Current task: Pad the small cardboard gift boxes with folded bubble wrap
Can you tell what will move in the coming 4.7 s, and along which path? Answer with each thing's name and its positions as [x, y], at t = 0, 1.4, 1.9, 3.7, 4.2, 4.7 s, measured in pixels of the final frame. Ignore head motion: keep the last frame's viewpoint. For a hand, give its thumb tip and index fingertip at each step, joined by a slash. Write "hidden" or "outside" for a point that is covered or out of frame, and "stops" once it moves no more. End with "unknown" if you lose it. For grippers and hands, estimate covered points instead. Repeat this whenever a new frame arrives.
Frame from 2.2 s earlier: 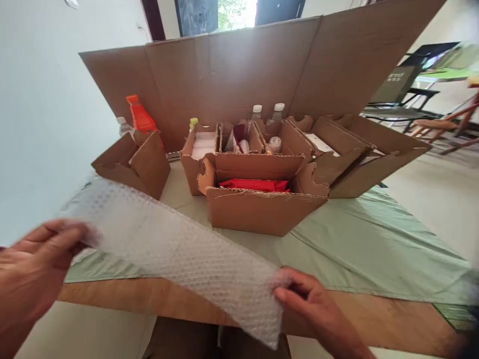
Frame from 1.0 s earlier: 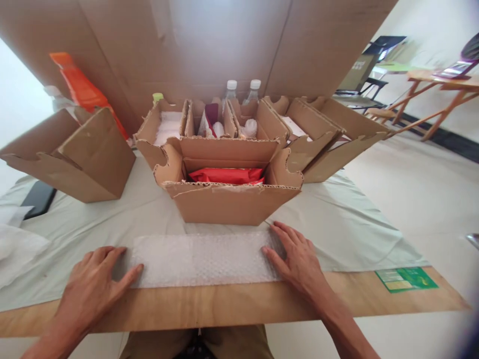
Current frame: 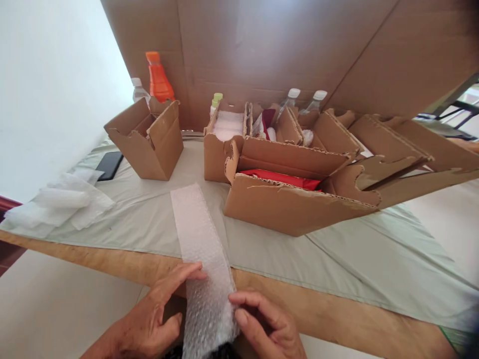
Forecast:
long bubble wrap strip: [202, 267] [192, 239] [194, 239] [212, 280] [243, 232] [314, 124]
left hand: [172, 315]/[197, 273] [181, 276]/[188, 265] [182, 275]/[186, 261] [209, 302]/[195, 254] [229, 308]/[235, 263] [231, 201]/[248, 200]
right hand: [240, 310]/[228, 303] [212, 267]/[200, 258] [209, 270]/[197, 269] [215, 284]/[211, 280] unknown

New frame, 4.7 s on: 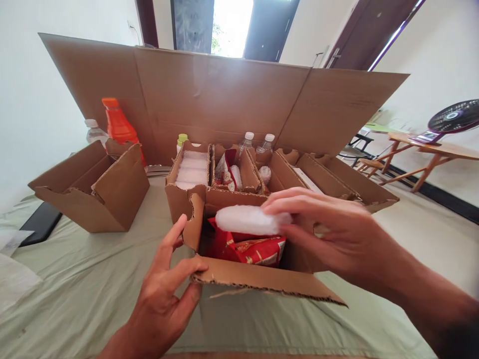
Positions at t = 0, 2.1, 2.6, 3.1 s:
long bubble wrap strip: [251, 220] [145, 321] stops
cardboard box with red packets: [254, 249] [224, 317] [112, 336] [99, 269]
right hand: [283, 219]/[270, 219] outside [178, 304]/[181, 241] [160, 236]/[160, 198]

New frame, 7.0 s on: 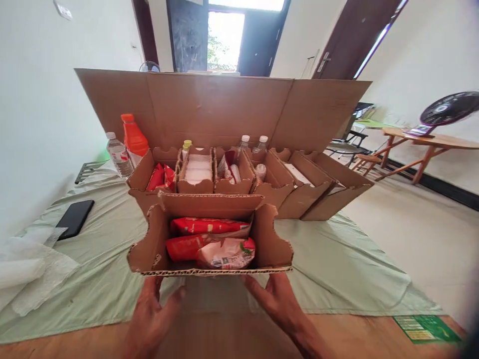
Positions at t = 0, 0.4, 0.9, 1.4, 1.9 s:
cardboard box with red and pink packets: [211, 242] [265, 225] [274, 229] stops
left hand: [179, 284]/[169, 256] [224, 256]/[215, 233] unknown
right hand: [243, 271]/[245, 241] [291, 250]/[290, 230] [282, 265]/[282, 245] [317, 306]/[324, 285] [321, 330]/[307, 311]

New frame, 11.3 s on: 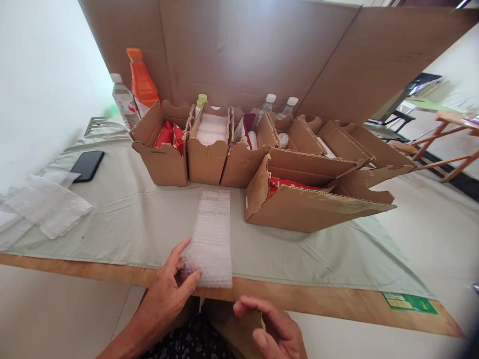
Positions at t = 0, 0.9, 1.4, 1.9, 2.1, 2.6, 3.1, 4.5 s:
cardboard box with red and pink packets: [311, 194] [311, 194] [311, 194] [311, 194] [311, 194] [311, 194] [311, 194] [320, 210]
curled bubble wrap strip: [210, 239] [213, 236] [212, 234] [212, 235] [213, 236] [207, 238] [202, 267] [287, 200]
left hand: [195, 268]/[189, 240] [193, 274]/[206, 264] [196, 263]/[199, 248] [196, 247]/[200, 237] [196, 264]/[204, 251] [189, 245]/[188, 233] [193, 265]/[193, 237] [274, 214]/[296, 213]
right hand: [249, 323]/[240, 296] [225, 271]/[215, 267] [229, 273]/[218, 265] [229, 268]/[222, 254] [231, 265]/[222, 254] [224, 257]/[216, 245] [223, 282]/[225, 256] [290, 198]/[290, 200]

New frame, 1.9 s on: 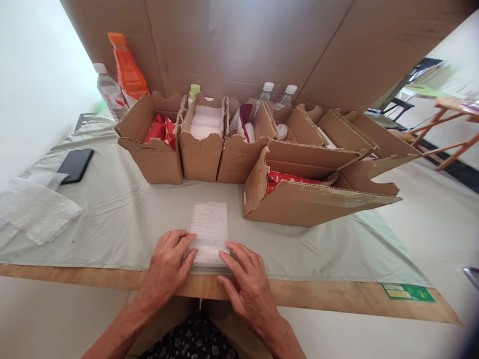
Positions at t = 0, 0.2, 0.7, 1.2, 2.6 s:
cardboard box with red and pink packets: [311, 190] [311, 190] [311, 190] [311, 190] [323, 202]
curled bubble wrap strip: [209, 235] [210, 237] [203, 239] [199, 269] [284, 199]
left hand: [192, 248]/[197, 238] [193, 265]/[201, 252] [185, 246]/[184, 234] [188, 269]/[189, 237] [273, 211]/[296, 209]
right hand: [227, 269]/[220, 254] [229, 265]/[220, 255] [222, 256]/[213, 245] [221, 285]/[222, 257] [289, 194]/[289, 196]

